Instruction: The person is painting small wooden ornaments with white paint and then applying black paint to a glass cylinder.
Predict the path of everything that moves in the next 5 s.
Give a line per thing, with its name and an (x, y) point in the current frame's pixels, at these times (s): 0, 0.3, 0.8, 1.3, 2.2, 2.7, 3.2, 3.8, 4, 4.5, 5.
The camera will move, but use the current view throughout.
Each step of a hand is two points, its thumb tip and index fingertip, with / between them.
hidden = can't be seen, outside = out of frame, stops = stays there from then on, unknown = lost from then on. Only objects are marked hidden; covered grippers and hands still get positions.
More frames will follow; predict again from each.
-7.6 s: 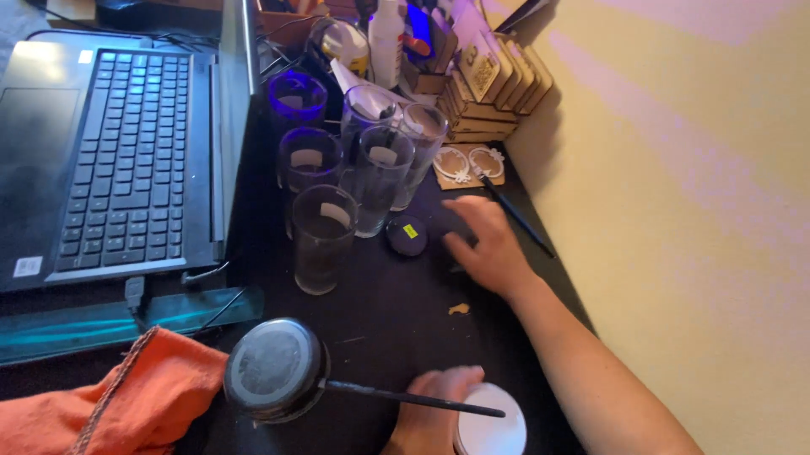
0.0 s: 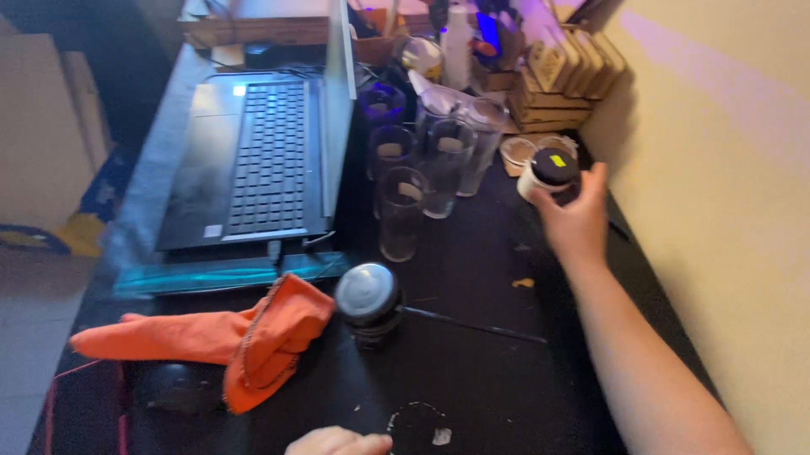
black-handled flat paintbrush: (466, 324) (466, 324) (555, 384) (602, 396) (642, 273) (523, 125) (610, 155) outside outside (508, 356) (492, 333)
black paint jar: (373, 321) (373, 321) (447, 356) (477, 371) (463, 351) stops
plain black jar lid: (367, 292) (367, 292) (447, 324) (471, 339) (387, 373) (357, 374) stops
tall clear glass: (480, 147) (480, 147) (480, 147) (480, 147) (480, 147) (483, 148) (538, 188) outside outside outside outside
left hand: outside/(392, 440) (380, 361)/(297, 276) (470, 386)/(402, 283) (484, 364)/(490, 284) (409, 390)/(398, 334) (373, 401)/(341, 350) (376, 404)/(347, 351) outside outside outside outside
right hand: (530, 192)/(600, 164) (517, 322)/(524, 271) (488, 395)/(509, 309) (580, 387)/(552, 375) (629, 276)/(623, 268) (510, 131)/(515, 131) (591, 168)/(588, 160) outside outside/(604, 428) (476, 367)/(478, 363) (466, 352)/(471, 344)

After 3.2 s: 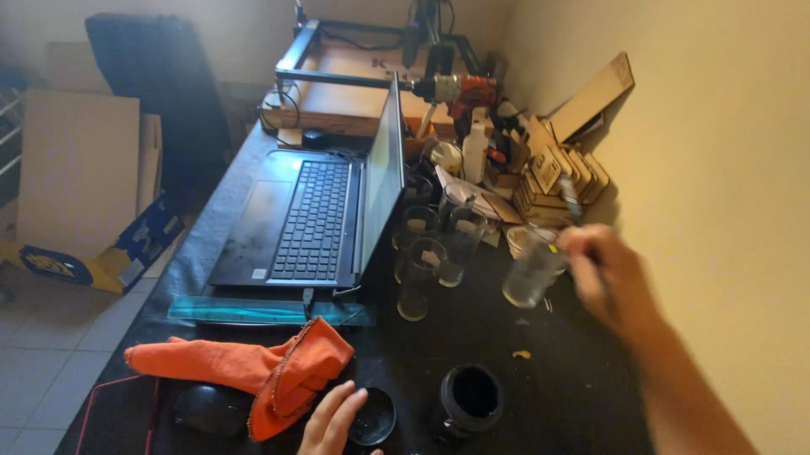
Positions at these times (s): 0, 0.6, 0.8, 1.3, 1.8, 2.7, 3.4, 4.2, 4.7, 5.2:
black-handled flat paintbrush: (587, 246) outside outside (505, 392) (493, 378) outside outside outside outside (614, 439)
tall clear glass: (534, 268) outside outside outside outside outside outside outside outside outside
left hand: (382, 447)/(362, 392) outside outside outside outside outside outside outside outside outside
right hand: (574, 254)/(571, 248) outside outside/(573, 433) (479, 398)/(481, 397) (470, 391)/(474, 386) outside outside outside outside (636, 428)/(607, 436)

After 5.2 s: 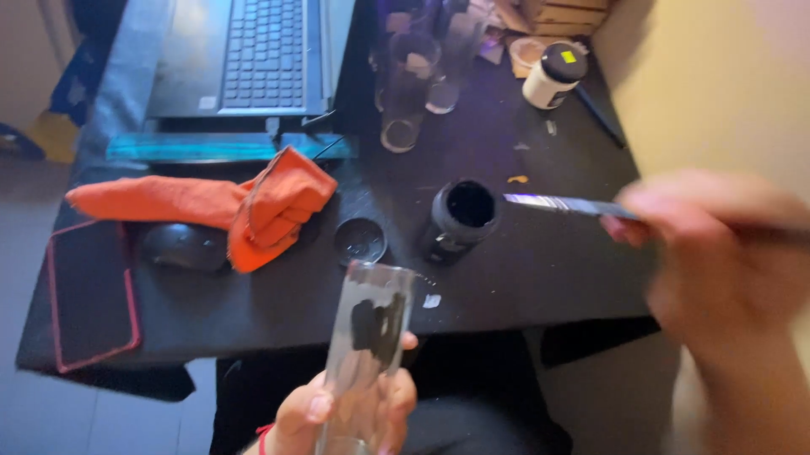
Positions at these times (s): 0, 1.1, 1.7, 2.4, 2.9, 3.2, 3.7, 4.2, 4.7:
black-handled flat paintbrush: (639, 217) (487, 191) (622, 218) (534, 396) (516, 391) (548, 375) (508, 425) (526, 400) (479, 424)
tall clear glass: (364, 360) (364, 350) (387, 346) (381, 355) (378, 368) (371, 368) (379, 365) (376, 357) (369, 350)
left hand: (331, 411)/(409, 340) (341, 400)/(393, 406) (364, 394)/(423, 339) (374, 404)/(412, 339) (360, 422)/(420, 401) (349, 420)/(413, 404) (364, 413)/(418, 376) (391, 407)/(396, 319) (397, 399)/(378, 303)
right hand: (676, 197)/(631, 216) (460, 203)/(464, 204) (699, 178)/(648, 202) outside/(545, 398) (536, 447)/(514, 393) (606, 430)/(579, 379) outside/(518, 423) outside/(539, 407) outside/(476, 426)

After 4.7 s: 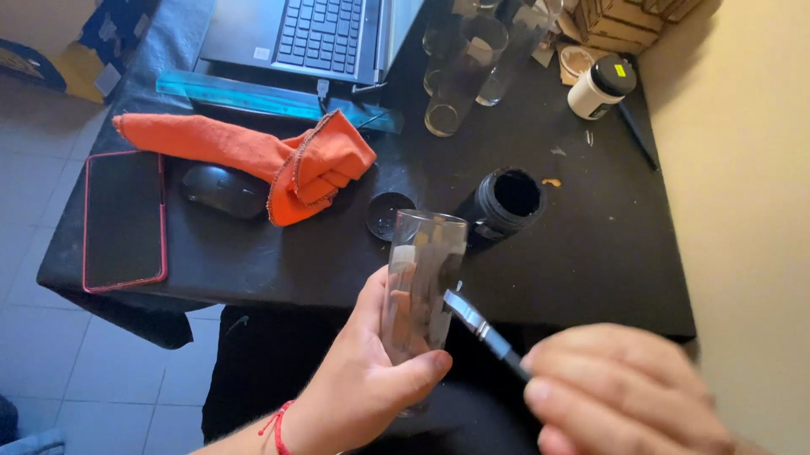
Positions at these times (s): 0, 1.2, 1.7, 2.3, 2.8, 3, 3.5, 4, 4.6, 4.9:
black-handled flat paintbrush: (538, 383) (596, 169) (550, 162) (675, 234) (510, 354) (525, 385) (511, 349) (478, 393) (503, 353) (502, 392)
tall clear glass: (420, 307) (396, 284) (396, 284) (427, 296) (428, 303) (423, 301) (417, 288) (409, 285) stops
left hand: (448, 354)/(430, 266) (426, 332)/(396, 253) (430, 327)/(392, 256) (447, 332)/(436, 265) (455, 343)/(441, 267) (450, 342)/(432, 264) (439, 342)/(405, 254) (431, 335)/(395, 250) (432, 343)/(398, 250) (431, 342)/(407, 257)
right hand: (537, 435)/(535, 384) (561, 167)/(557, 176) (520, 174)/(525, 187) (766, 209)/(705, 232) (509, 424)/(509, 370) (535, 421)/(524, 404) (512, 412)/(514, 366) (475, 449)/(478, 404) (497, 412)/(501, 368) (511, 454)/(502, 412)

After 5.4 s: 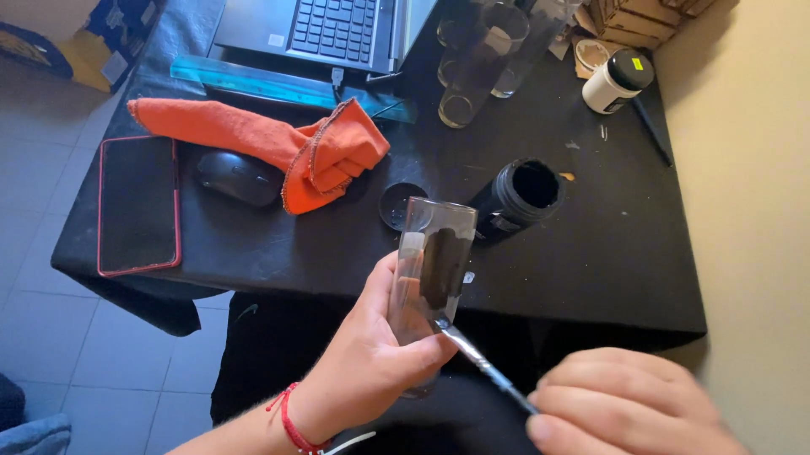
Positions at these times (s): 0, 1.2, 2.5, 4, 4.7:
black-handled flat paintbrush: (532, 408) (638, 388) (547, 389) (621, 371) (693, 305)
tall clear glass: (430, 291) (429, 333) (443, 318) (431, 326) (418, 321)
left hand: (453, 340)/(440, 259) (394, 378)/(483, 328) (465, 373)/(465, 289) (395, 372)/(489, 314) (375, 363)/(476, 303)
right hand: (543, 444)/(529, 426) (669, 439)/(683, 410) outside/(552, 411) (687, 402)/(634, 374) (729, 353)/(759, 321)

